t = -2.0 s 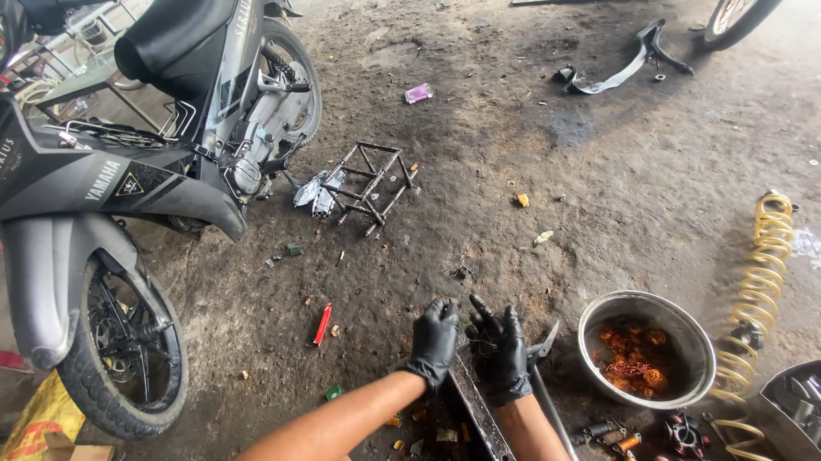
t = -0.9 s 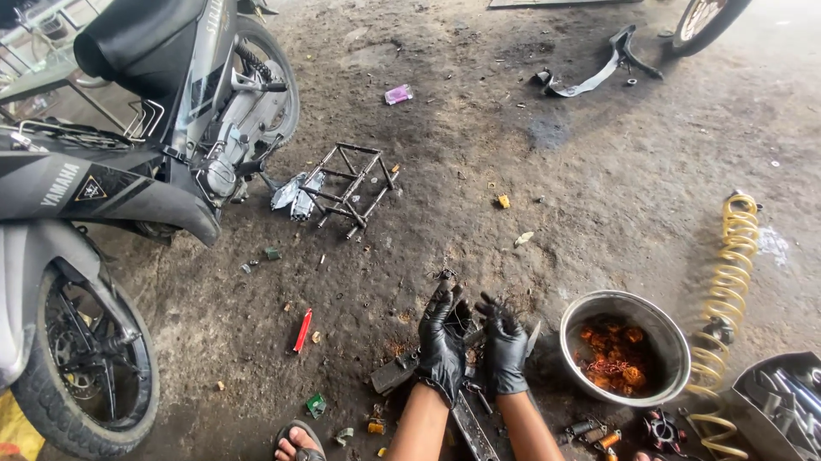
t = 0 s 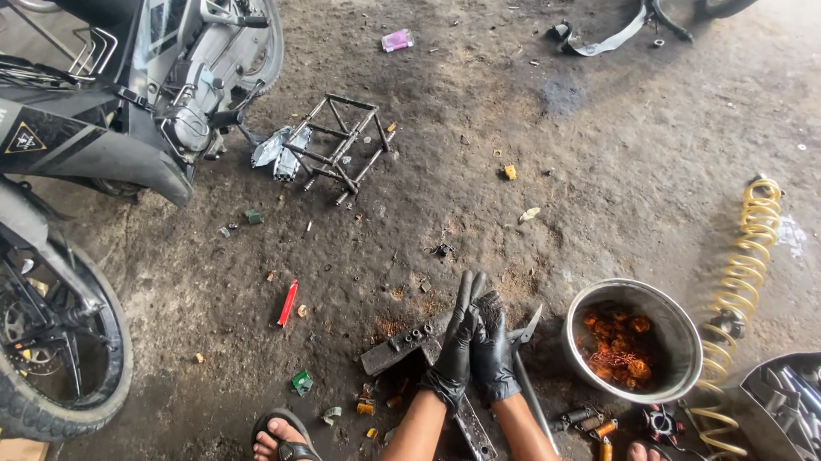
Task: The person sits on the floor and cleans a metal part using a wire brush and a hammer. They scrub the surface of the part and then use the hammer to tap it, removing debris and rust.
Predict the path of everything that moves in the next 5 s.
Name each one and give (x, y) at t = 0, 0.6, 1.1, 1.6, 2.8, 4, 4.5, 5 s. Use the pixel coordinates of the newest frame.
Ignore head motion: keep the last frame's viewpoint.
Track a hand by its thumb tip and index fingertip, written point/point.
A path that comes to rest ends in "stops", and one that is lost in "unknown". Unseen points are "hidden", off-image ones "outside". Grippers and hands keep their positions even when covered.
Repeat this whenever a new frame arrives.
left hand: (470, 306)/(462, 266) (448, 285)/(459, 295) (465, 293)/(476, 311) (435, 293)/(458, 311) (419, 310)/(436, 318) (468, 299)/(476, 296) (481, 310)/(477, 286) (411, 291)/(433, 290)
right hand: (471, 322)/(491, 303) (481, 321)/(476, 318) (451, 368)/(454, 356) (442, 370)/(444, 380) (453, 358)/(454, 355) (488, 324)/(468, 320) (510, 314)/(477, 307) (515, 326)/(502, 335)

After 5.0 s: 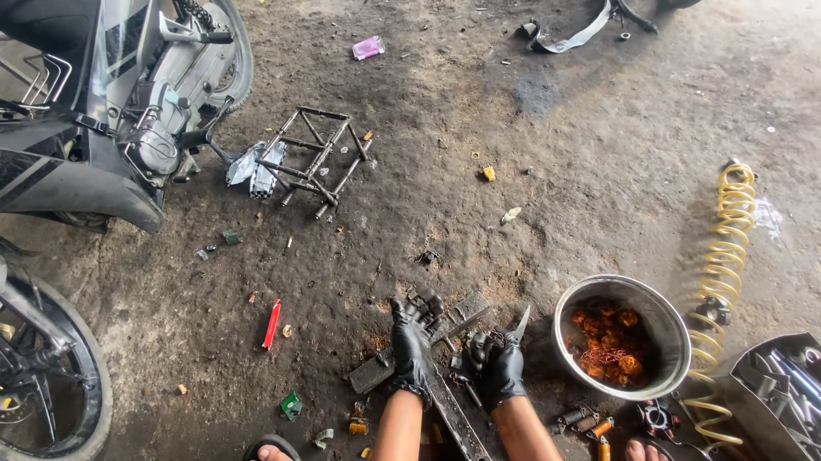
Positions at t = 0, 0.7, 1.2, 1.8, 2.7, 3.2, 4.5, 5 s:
metal scissors: (518, 330) (518, 330) (518, 330) (518, 330) (502, 354) hidden (508, 335) (508, 335)
copper-wound coil: (603, 451) (603, 451) (603, 451) (603, 451) (603, 451) (603, 451) (603, 451) (569, 405)
left hand: (394, 301)/(416, 298) (443, 319)/(444, 317) (459, 317)/(467, 331) (413, 293)/(434, 291) (364, 307)/(377, 304) (378, 322)/(386, 320) (563, 421)/(562, 412) (591, 446)/(594, 443)
right hand: (500, 329)/(488, 339) (491, 320)/(501, 313) (493, 324)/(473, 332) (615, 319)/(614, 321) (469, 383)/(467, 371) (472, 355)/(471, 341) (679, 294)/(663, 283) (668, 298)/(654, 289)

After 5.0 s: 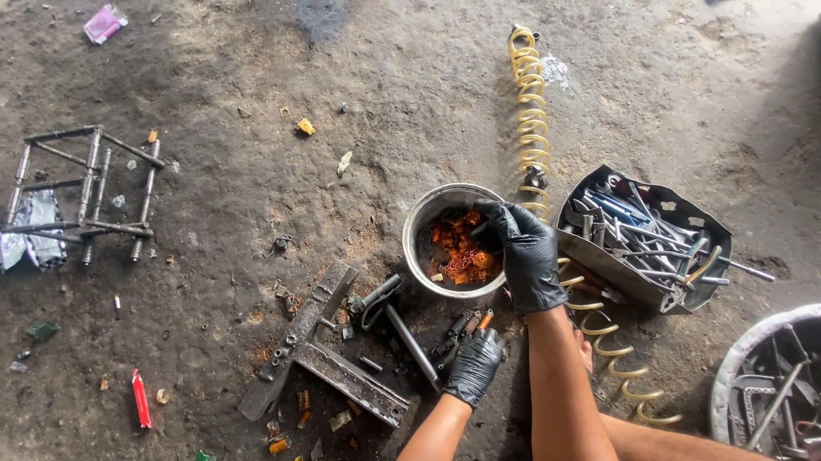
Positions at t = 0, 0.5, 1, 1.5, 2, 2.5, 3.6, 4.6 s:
steel hammer: (404, 333) (404, 333) (404, 333) (404, 333) (404, 333) (404, 333) (404, 333) (395, 313)
copper-wound coil: (460, 327) (414, 305) (379, 337) (392, 333) stops
copper-wound coil: (485, 320) (486, 318) (487, 316) (408, 317) (318, 318) (312, 320) (305, 320) (322, 315)
left hand: (493, 349)/(495, 344) (419, 310)/(415, 299) (383, 337)/(375, 330) (346, 314)/(345, 307) (315, 339)/(308, 316) (306, 335)/(293, 327) (308, 330)/(293, 324) (373, 339)/(374, 337)
right hand: (493, 212)/(481, 206) (439, 230)/(433, 229) (462, 294)/(465, 294) (498, 300)/(498, 303) (336, 309)/(332, 294) (336, 312)/(331, 301) (363, 302)/(358, 294) (396, 321)/(419, 322)

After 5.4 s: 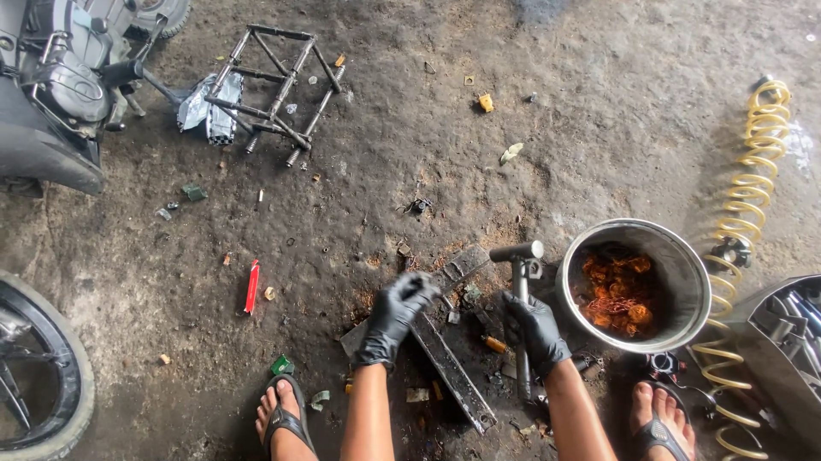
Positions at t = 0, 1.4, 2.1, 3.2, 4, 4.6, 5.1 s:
steel hammer: (521, 292) (475, 277) (436, 295) (434, 300) (428, 309) (428, 299) (432, 291)
right hand: (504, 295)/(504, 306) (471, 310)/(469, 297) (456, 327)/(454, 310) (456, 326)/(460, 314) (449, 336)/(456, 309) (449, 323)/(458, 317) (448, 317)/(455, 304)

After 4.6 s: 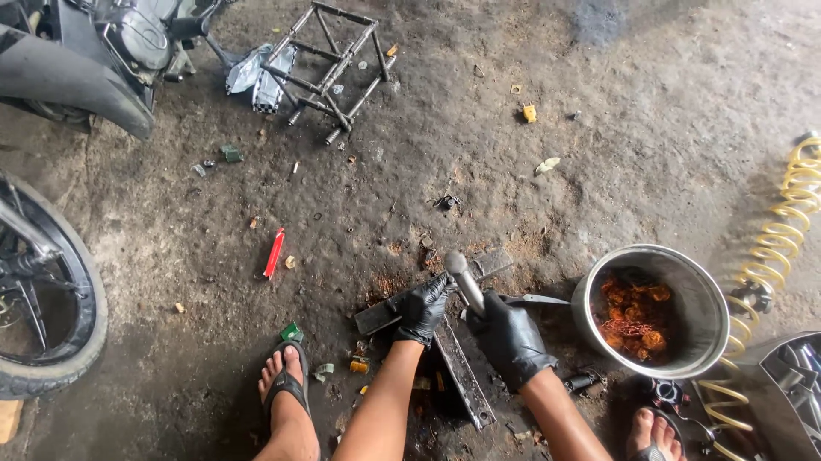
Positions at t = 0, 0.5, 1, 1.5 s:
steel hammer: (468, 284) (473, 277) (484, 278) (486, 284)
right hand: (471, 315)/(479, 310) (470, 309)/(478, 297) (476, 305)/(482, 290) (478, 310)/(484, 281)

